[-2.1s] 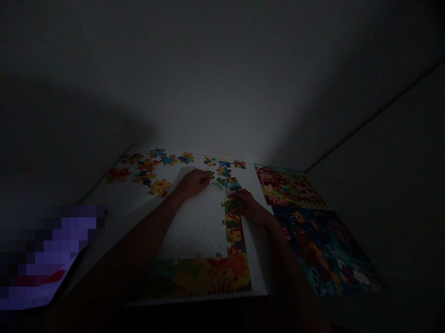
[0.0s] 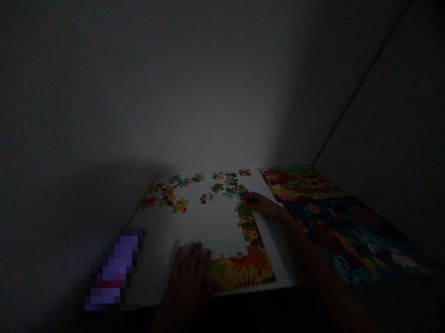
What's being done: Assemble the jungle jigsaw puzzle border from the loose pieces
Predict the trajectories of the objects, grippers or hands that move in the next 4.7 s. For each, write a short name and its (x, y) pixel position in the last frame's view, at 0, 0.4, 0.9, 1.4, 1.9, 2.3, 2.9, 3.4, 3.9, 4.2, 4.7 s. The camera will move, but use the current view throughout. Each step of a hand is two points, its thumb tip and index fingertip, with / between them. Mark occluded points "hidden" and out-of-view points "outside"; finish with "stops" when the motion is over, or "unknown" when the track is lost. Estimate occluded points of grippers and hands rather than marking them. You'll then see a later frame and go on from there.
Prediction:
green and light-blue striped puzzle piece: (229, 192) (229, 192) (229, 192) (229, 192) (229, 192) (229, 194) (222, 201) (219, 208) (222, 208) stops
left hand: (210, 280)/(211, 253) (213, 283)/(212, 253) (213, 286)/(213, 251) (211, 274)/(212, 241) (225, 206)/(226, 199) (229, 200)/(226, 195) (219, 204)/(220, 200) (211, 208)/(220, 205) (216, 207)/(220, 201) (221, 208)/(221, 199) (222, 208)/(220, 197)
right hand: (244, 206)/(241, 201) (252, 190)/(250, 190) (254, 189)/(251, 188) (253, 191)/(249, 190) (252, 192)/(249, 191) (253, 191)/(249, 190) (253, 192)/(249, 191) (253, 192)/(250, 191) (248, 199)/(246, 196) (244, 207)/(244, 199) (243, 206)/(242, 199)

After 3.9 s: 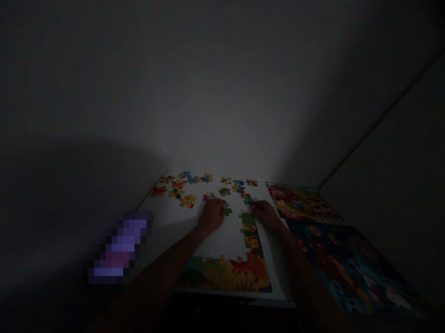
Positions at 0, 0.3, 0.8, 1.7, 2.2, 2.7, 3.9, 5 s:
green and light-blue striped puzzle piece: (227, 211) (227, 208) (227, 208) (228, 209) (231, 211) (235, 214) stops
left hand: (222, 209)/(226, 204) (226, 211)/(227, 202) (227, 211)/(227, 200) (227, 213)/(230, 200) (229, 215)/(234, 203) (233, 219)/(237, 207) (236, 222)/(240, 214) (235, 224)/(240, 216)

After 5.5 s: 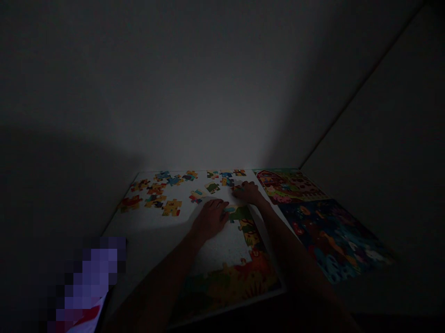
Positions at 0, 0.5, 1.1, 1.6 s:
left hand: (227, 212)/(230, 204) (214, 208)/(221, 200) stops

